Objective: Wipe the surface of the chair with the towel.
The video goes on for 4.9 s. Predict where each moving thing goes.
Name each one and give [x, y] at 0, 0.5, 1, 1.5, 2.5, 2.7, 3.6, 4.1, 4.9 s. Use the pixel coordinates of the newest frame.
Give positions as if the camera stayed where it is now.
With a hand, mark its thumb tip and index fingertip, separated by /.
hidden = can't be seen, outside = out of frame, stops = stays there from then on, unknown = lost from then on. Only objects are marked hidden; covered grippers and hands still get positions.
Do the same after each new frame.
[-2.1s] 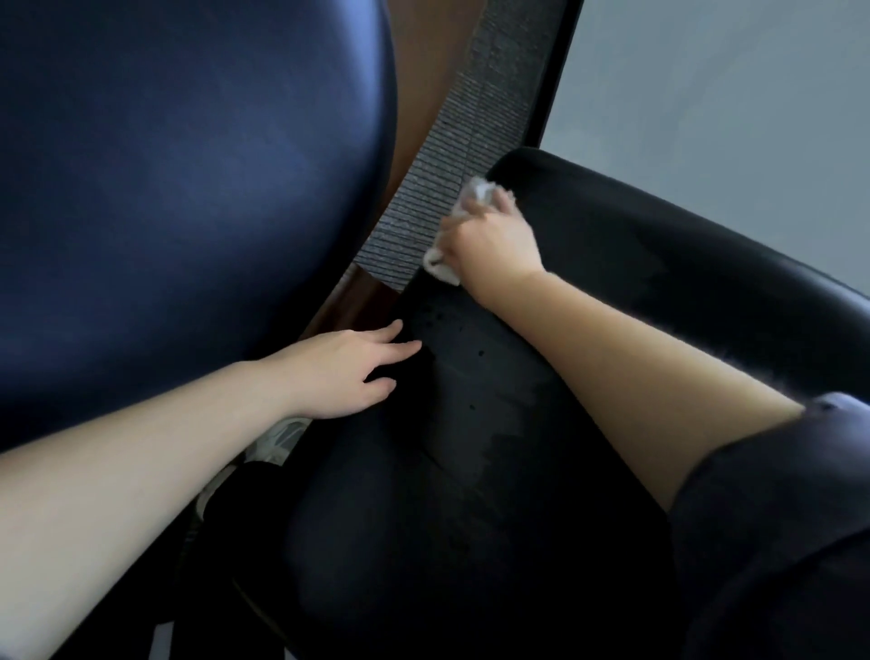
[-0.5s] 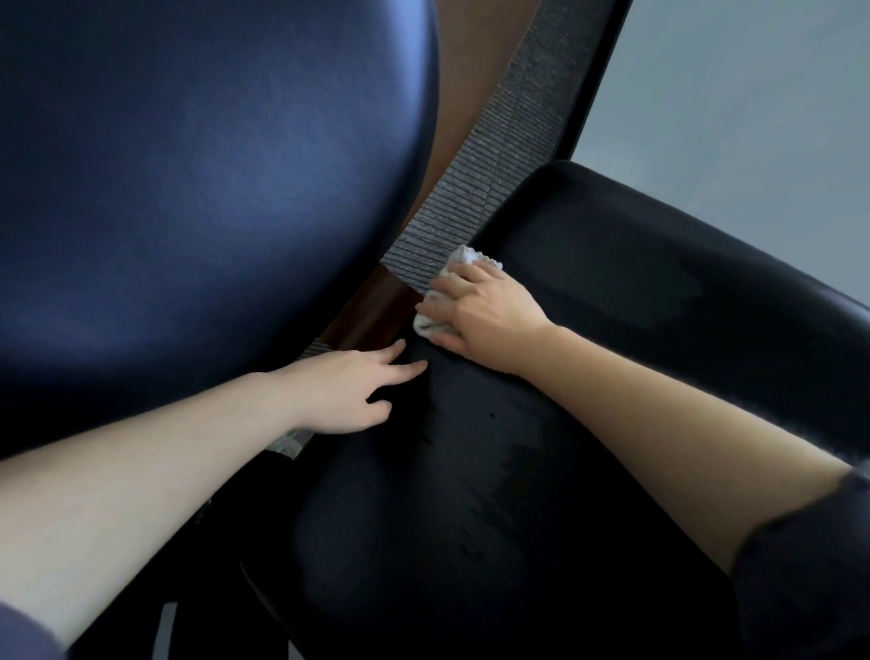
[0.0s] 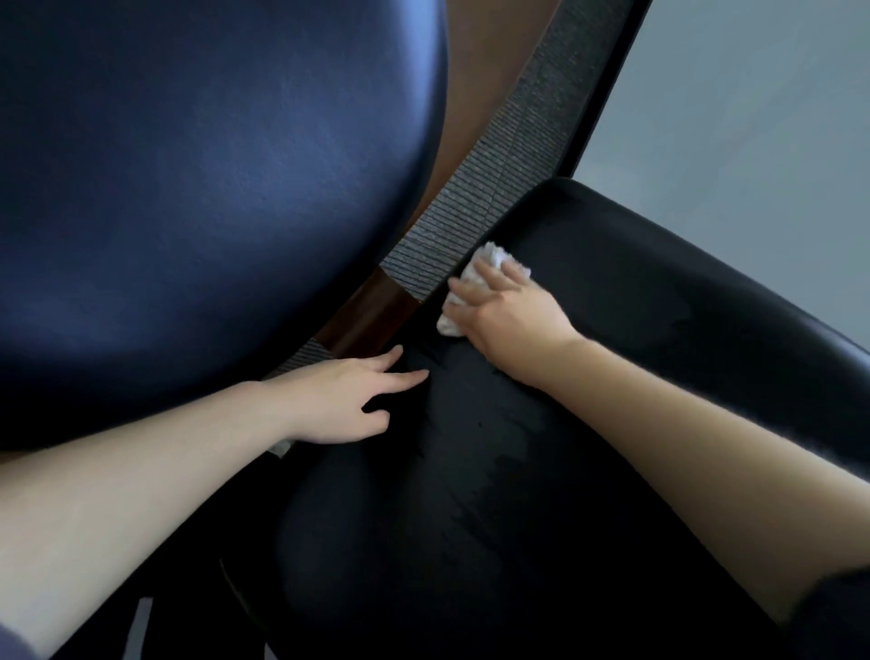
small light gray towel: [480, 283] [537, 283] [639, 250] [588, 405] [490, 389] [518, 327] [425, 365] [402, 340] [371, 352]
left hand: [387, 410]/[437, 365] [400, 425]/[458, 384] [407, 437]/[467, 397] [403, 456]/[467, 414] [357, 517]/[419, 470] [337, 505]/[403, 459] [281, 496]/[353, 458] [274, 495]/[345, 457] [273, 501]/[342, 456]
right hand: [471, 320]/[464, 310] [544, 326]/[524, 314] [639, 283]/[598, 267] [598, 436]/[561, 411] [485, 436]/[452, 413] [524, 360]/[499, 344] [430, 390]/[407, 386] [404, 368]/[386, 371] [349, 362]/[363, 349]

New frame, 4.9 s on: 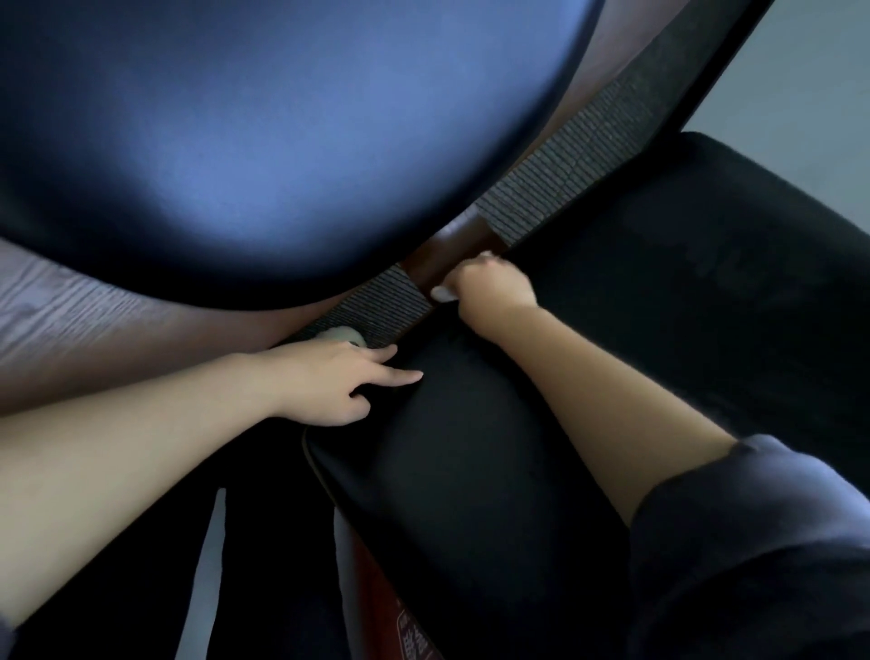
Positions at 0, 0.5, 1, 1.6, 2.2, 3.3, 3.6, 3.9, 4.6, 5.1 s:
small light gray towel: [459, 282] [437, 323] [531, 303] [572, 347] [634, 398] [706, 487] [717, 496] [728, 521] [594, 610] outside
left hand: [363, 397]/[429, 369] [350, 408]/[423, 375] [348, 440]/[419, 403] [363, 454]/[434, 417] [391, 476]/[465, 444] [425, 558]/[497, 478] [444, 536]/[521, 463] [452, 509]/[540, 442] [560, 462]/[667, 460] [523, 451]/[642, 490]
right hand: [440, 287]/[449, 279] [442, 356]/[424, 357] [515, 337]/[481, 308] [564, 385]/[528, 344] [631, 440]/[589, 387] [695, 522]/[645, 458] [696, 530]/[656, 462] [694, 553]/[672, 489] [573, 637]/[555, 582] outside

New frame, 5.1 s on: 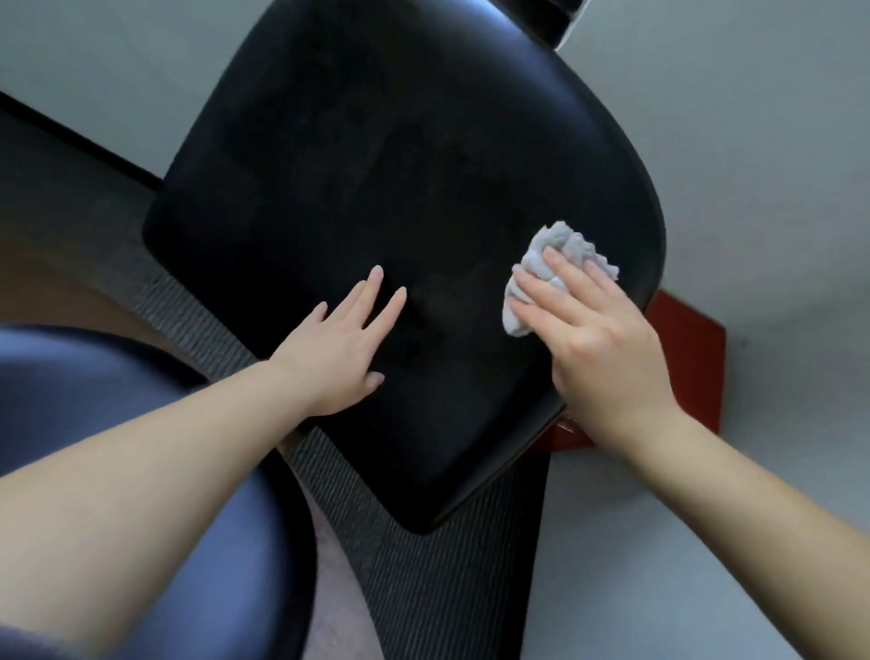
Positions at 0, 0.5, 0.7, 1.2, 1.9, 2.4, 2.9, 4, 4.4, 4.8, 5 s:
small light gray towel: [556, 272] [486, 364] [452, 330] [423, 289] [328, 395] [329, 414] [362, 443] [414, 388] [453, 373] [468, 372] [398, 326]
left hand: [387, 372]/[403, 282] [341, 394]/[370, 312] [317, 399]/[341, 322] [275, 408]/[324, 341] [244, 404]/[284, 350] [256, 406]/[284, 352] [267, 417]/[291, 355] [284, 432]/[328, 379] [305, 422]/[352, 375] [306, 422]/[356, 373] [299, 419]/[343, 369]
right hand: [552, 308]/[519, 292] [474, 391]/[463, 373] [442, 364]/[430, 342] [410, 328]/[406, 311] [323, 430]/[331, 425] [335, 450]/[341, 449] [370, 523]/[362, 469] [405, 463]/[391, 397] [437, 442]/[429, 376] [453, 443]/[443, 377] [385, 396]/[364, 335]

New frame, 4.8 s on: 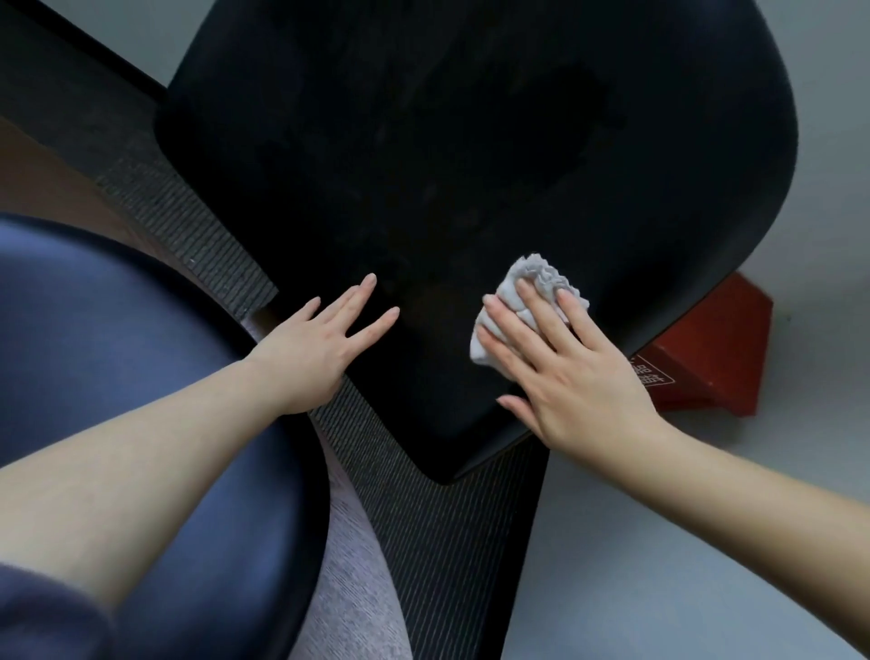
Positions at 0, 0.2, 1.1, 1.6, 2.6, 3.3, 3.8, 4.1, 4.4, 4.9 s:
small light gray towel: [525, 308] [450, 250] [285, 227] [267, 245] [365, 356] [436, 426] [508, 406] [537, 369] [502, 398] [496, 314]
left hand: [332, 353]/[393, 302] [324, 349]/[378, 297] [253, 415]/[248, 346] [252, 416]/[246, 347] [298, 489]/[278, 428] [314, 511]/[289, 449] [321, 521]/[291, 452] stops
right hand: [500, 383]/[495, 311] [427, 328]/[409, 258] [304, 300]/[273, 255] [287, 314]/[264, 271] [378, 425]/[361, 382] [449, 495]/[415, 444] [477, 463]/[471, 407] [505, 420]/[502, 365] [488, 449]/[476, 396] [460, 376]/[467, 315]

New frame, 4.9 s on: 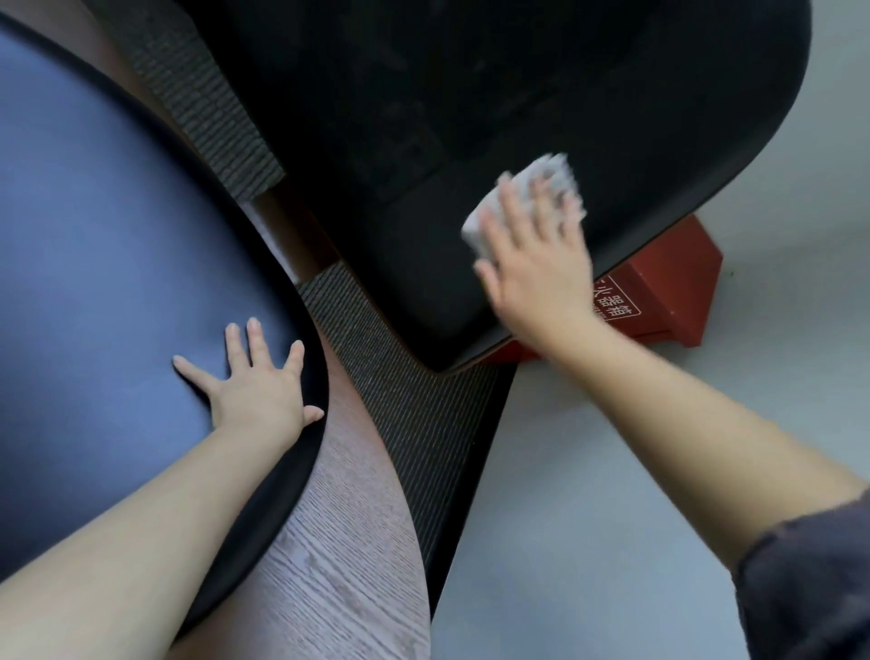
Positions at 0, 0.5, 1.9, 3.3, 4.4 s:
small light gray towel: [523, 204] [493, 172] [387, 135] [502, 55] outside
left hand: [322, 401]/[294, 332] [325, 392]/[293, 339] [229, 290]/[178, 179] [409, 189]/[345, 73] [417, 190]/[345, 75]
right hand: [481, 262]/[494, 205] [458, 229]/[468, 174] [350, 198]/[354, 134] [469, 130]/[470, 55] outside

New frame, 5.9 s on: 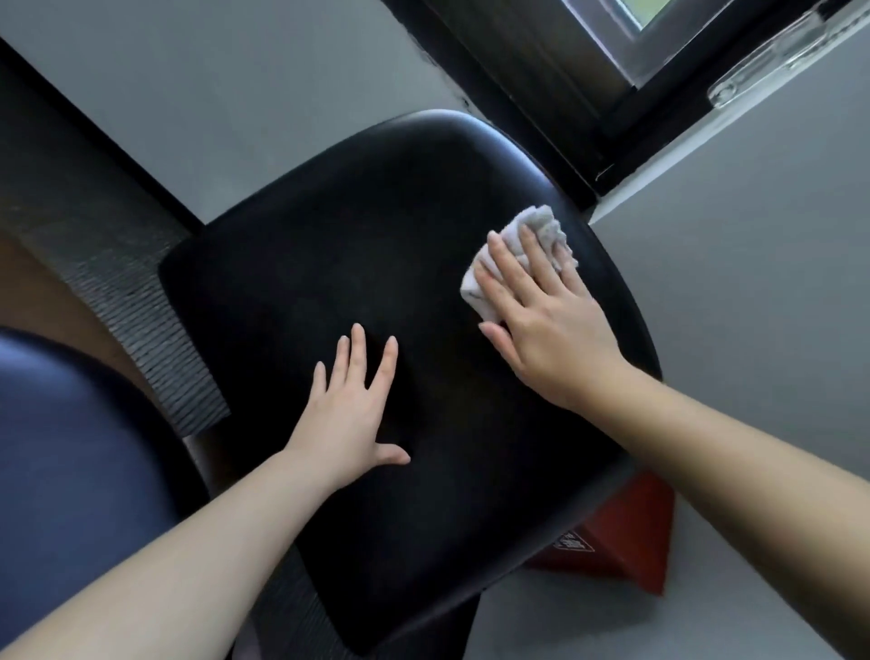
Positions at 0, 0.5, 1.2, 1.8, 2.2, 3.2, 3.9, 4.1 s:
small light gray towel: [515, 260] [483, 338] [477, 379] [411, 354] [446, 500] outside outside hidden
left hand: [412, 452]/[388, 333] [387, 483]/[384, 368] [371, 477]/[384, 369] [339, 519]/[354, 423] [315, 596]/[357, 511] outside outside unknown
right hand: [486, 320]/[490, 262] [456, 394]/[459, 336] [442, 434]/[451, 375] [377, 407]/[386, 348] [422, 573]/[421, 503] outside outside unknown

